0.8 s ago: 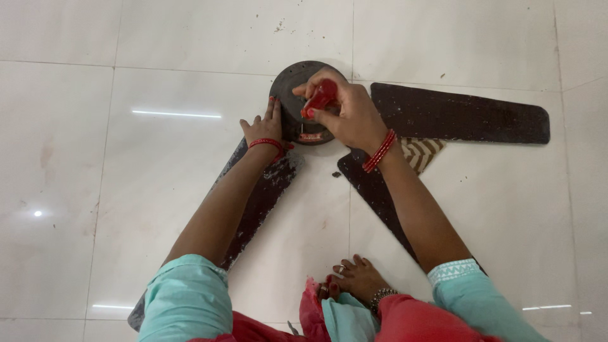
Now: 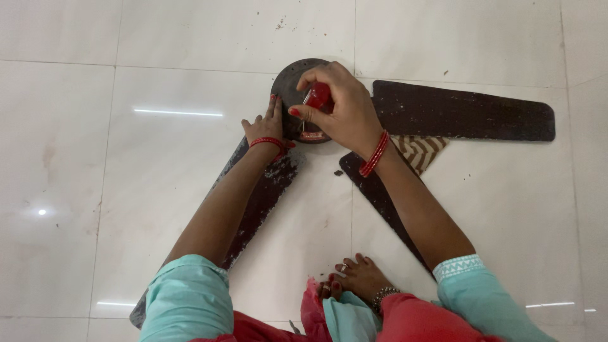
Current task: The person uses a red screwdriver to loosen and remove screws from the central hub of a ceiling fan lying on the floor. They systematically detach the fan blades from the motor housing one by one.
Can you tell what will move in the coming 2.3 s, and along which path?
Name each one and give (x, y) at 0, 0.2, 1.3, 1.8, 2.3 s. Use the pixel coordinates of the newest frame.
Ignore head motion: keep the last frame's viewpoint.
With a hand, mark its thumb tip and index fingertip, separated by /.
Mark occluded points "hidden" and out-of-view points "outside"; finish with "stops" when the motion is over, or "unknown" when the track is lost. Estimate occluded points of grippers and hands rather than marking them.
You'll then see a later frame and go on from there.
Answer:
red-handled screwdriver: (314, 100) (318, 97) (310, 108) (345, 145) (328, 166)
left hand: (294, 150)/(278, 97) (296, 150)/(278, 97) (295, 150)/(278, 98) (291, 135)/(290, 126) (289, 140)/(295, 129)
right hand: (292, 115)/(305, 88) (297, 107)/(312, 74) (311, 108)/(302, 105) (339, 152)/(344, 145) (312, 201)/(313, 201)

